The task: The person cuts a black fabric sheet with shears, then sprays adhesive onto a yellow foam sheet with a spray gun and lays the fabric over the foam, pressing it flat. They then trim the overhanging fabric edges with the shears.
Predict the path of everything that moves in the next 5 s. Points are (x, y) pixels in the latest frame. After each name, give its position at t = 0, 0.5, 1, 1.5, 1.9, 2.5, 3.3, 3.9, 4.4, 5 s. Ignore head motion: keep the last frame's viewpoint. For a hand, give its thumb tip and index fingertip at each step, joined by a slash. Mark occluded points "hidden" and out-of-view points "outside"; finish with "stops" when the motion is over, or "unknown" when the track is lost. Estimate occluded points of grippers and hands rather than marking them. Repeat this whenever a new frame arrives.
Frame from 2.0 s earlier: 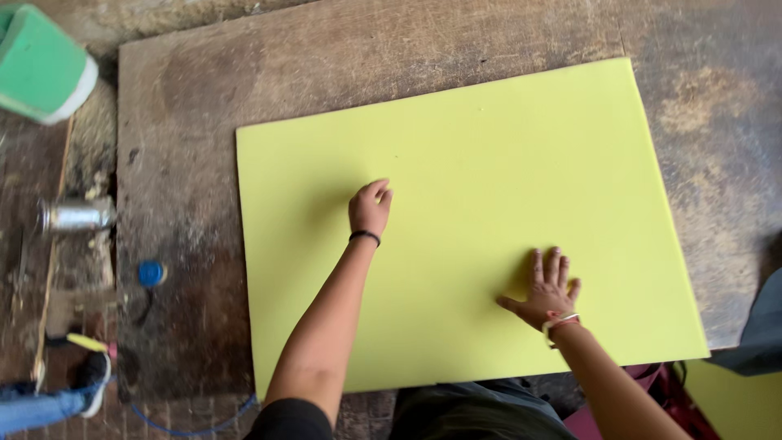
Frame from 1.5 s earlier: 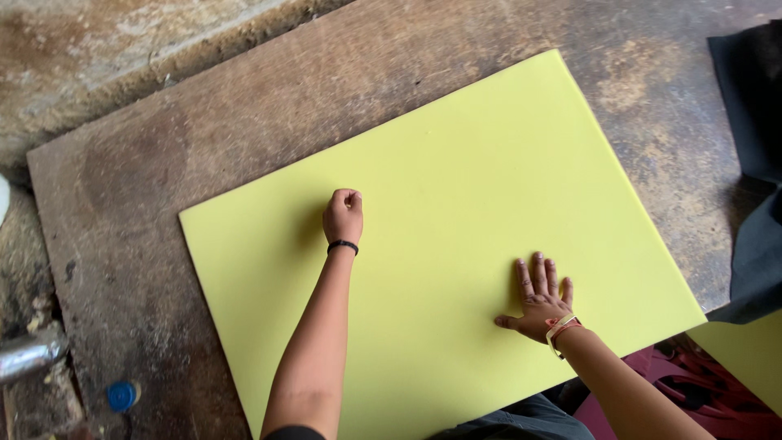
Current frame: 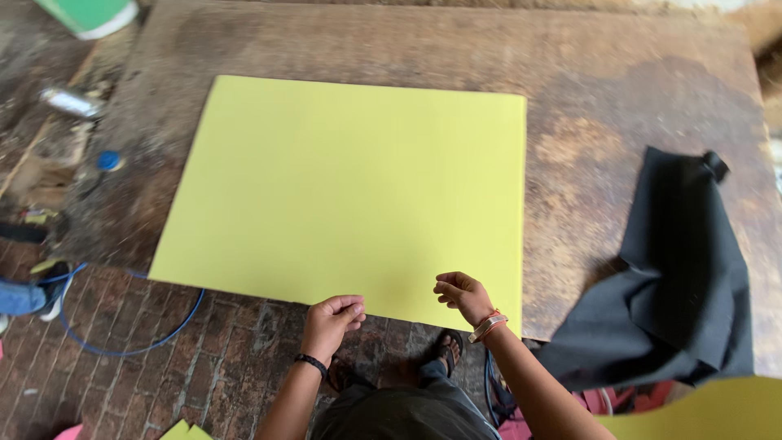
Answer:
metal spray gun: (71, 104) (71, 104) (71, 104) (71, 104) (71, 104) (60, 99) outside (216, 155) (246, 141) (203, 46)
blue air hose: (128, 352) (128, 352) (128, 352) (128, 352) (128, 352) (128, 352) outside (148, 299) (195, 320) (187, 250)
left hand: (357, 305)/(361, 299) (242, 326)/(248, 321) (205, 302)/(212, 309) (148, 306)/(137, 292) (111, 213)/(91, 197) (102, 127)/(83, 104) outside (178, 236)/(192, 192) (149, 293)/(149, 302) (154, 260)/(149, 278)
right hand: (440, 283)/(437, 280) (333, 296)/(335, 291) (311, 268)/(313, 266) (255, 198)/(257, 201) (221, 190)/(226, 192) (177, 200)/(190, 202) (68, 200)/(100, 191) (219, 201)/(245, 181) (260, 188)/(269, 186) (222, 99)/(243, 84)

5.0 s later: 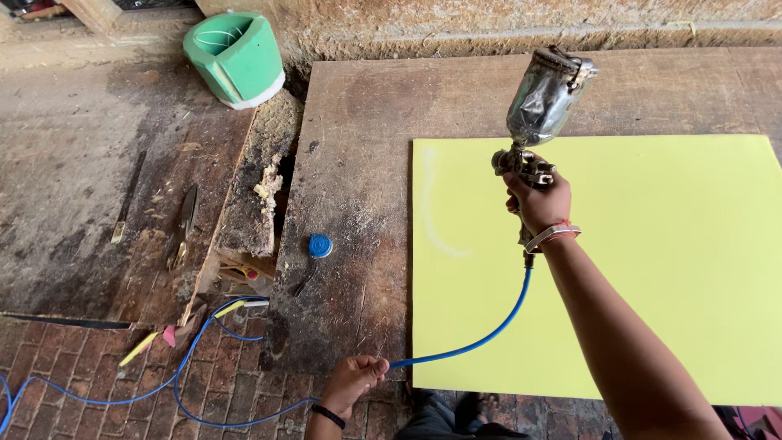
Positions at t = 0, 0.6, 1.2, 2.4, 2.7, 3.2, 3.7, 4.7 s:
metal spray gun: (538, 125) (774, 115) outside outside (631, 369) (571, 258) (628, 170) (695, 357)
blue air hose: (464, 350) (643, 335) outside outside outside outside (547, 385) outside
left hand: (384, 358)/(377, 380) (556, 353)/(532, 375) (690, 369)/(658, 389) outside outside outside (455, 393)/(435, 401) outside
right hand: (508, 176)/(520, 156) (709, 164)/(718, 157) outside outside/(779, 435) (598, 408)/(593, 374) (538, 305)/(547, 268) (582, 236)/(590, 202) (646, 411)/(661, 380)

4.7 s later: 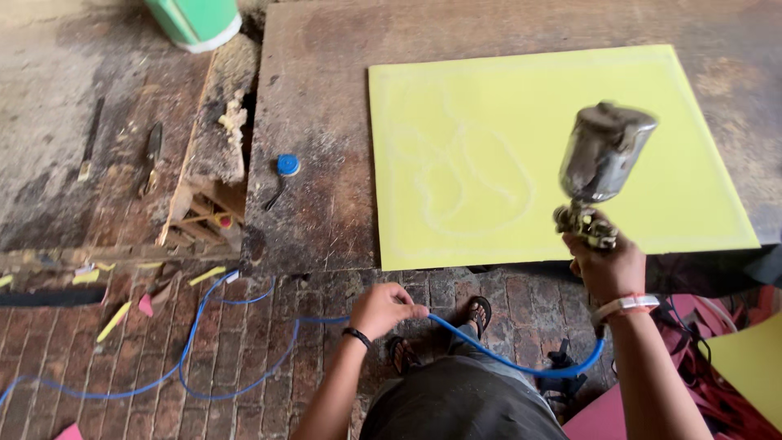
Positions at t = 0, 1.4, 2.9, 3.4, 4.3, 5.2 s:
metal spray gun: (596, 175) outside outside outside (690, 121) (703, 152)
blue air hose: (501, 362) (636, 273) (701, 307) (720, 335) (597, 340) (537, 352)
left hand: (428, 313)/(408, 310) (528, 274)/(504, 277) (591, 281)/(566, 278) (612, 294)/(589, 288) (498, 306)/(474, 294) (449, 307)/(430, 291)
right hand: (568, 240)/(579, 216) (705, 140)/(717, 117) outside outside (637, 195)/(637, 171) (632, 221)/(645, 196)

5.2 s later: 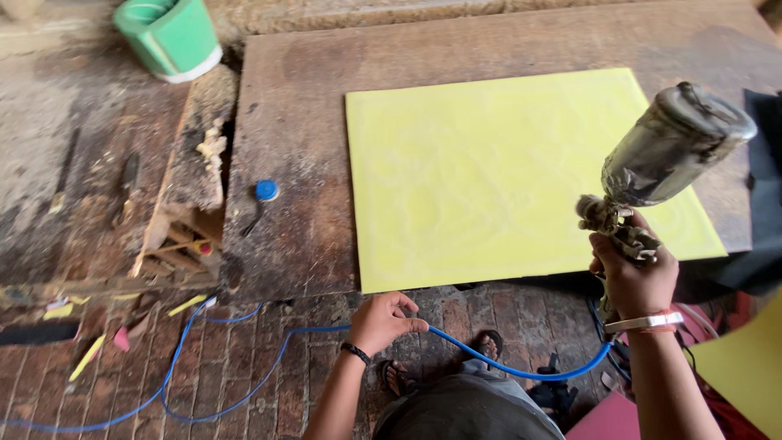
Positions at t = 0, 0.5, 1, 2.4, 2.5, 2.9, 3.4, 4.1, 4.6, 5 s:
metal spray gun: (650, 171) (772, 173) outside (204, 123) (205, 131) (208, 144) stops
blue air hose: (513, 372) (583, 348) (642, 372) (99, 189) (109, 198) outside stops
black fabric sheet: (760, 208) (760, 208) (760, 208) (760, 208) (760, 208) (760, 208) (760, 208) (760, 208) (760, 208) outside
left hand: (429, 328)/(411, 313) (470, 311)/(451, 301) (530, 321)/(512, 312) (201, 340)/(210, 337) (204, 332)/(214, 329) (223, 258)/(228, 254) (435, 238)/(442, 237) (617, 283)/(619, 288) (716, 259)/(716, 265) (699, 245)/(693, 244)
right hand: (596, 237)/(606, 212) (672, 236)/(687, 210) (735, 262)/(745, 245) (223, 167)/(240, 155) (232, 179)/(244, 161) (332, 251)/(336, 245) (559, 358)/(566, 356) (672, 419)/(670, 410) (767, 383)/(769, 384) outside

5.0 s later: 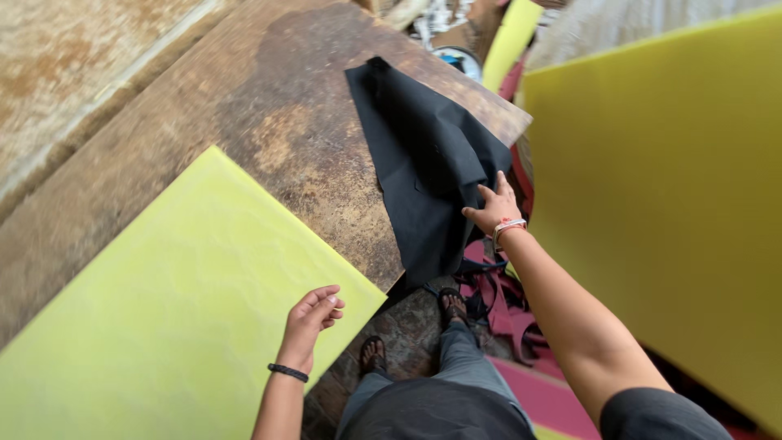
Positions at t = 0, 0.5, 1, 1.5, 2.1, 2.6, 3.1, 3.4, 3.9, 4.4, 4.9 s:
black fabric sheet: (428, 165) (388, 165) (278, 388) outside outside outside outside outside outside outside (236, 438)
left hand: (331, 300)/(338, 292) (393, 256)/(395, 218) outside outside outside outside outside outside outside outside outside
right hand: (465, 212)/(478, 186) (408, 260)/(404, 249) (412, 321)/(421, 306) (370, 407)/(362, 357) (288, 416)/(250, 413) (328, 389)/(315, 387) (365, 332)/(344, 328) (399, 345)/(397, 336) (458, 276)/(457, 255) outside (212, 315)/(197, 321)

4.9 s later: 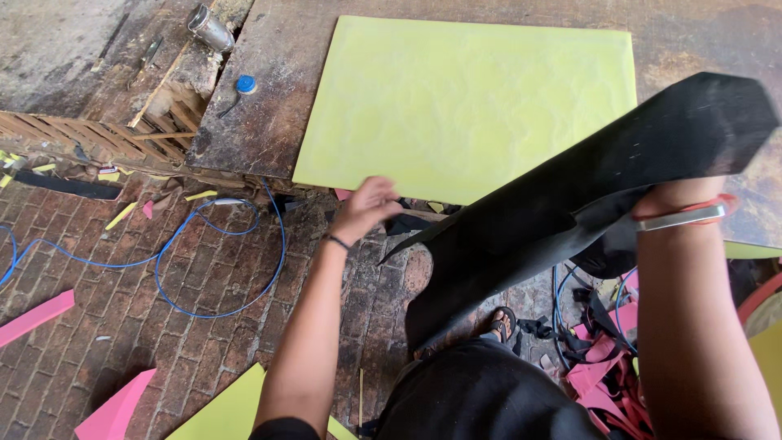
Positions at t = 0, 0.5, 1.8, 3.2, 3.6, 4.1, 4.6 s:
black fabric sheet: (568, 196) (560, 236) (435, 150) (521, 113) (518, 123) (521, 110) (531, 93)
left hand: (399, 205)/(393, 183) (389, 213)/(383, 206) (208, 48)/(201, 45) outside (422, 24)/(412, 24) (413, 5)/(406, 9) outside
right hand: (717, 107)/(692, 103) outside/(775, 175) (650, 112)/(637, 128) (679, 31)/(679, 47) (640, 66)/(645, 73) (661, 62)/(662, 69) (658, 35)/(662, 42)

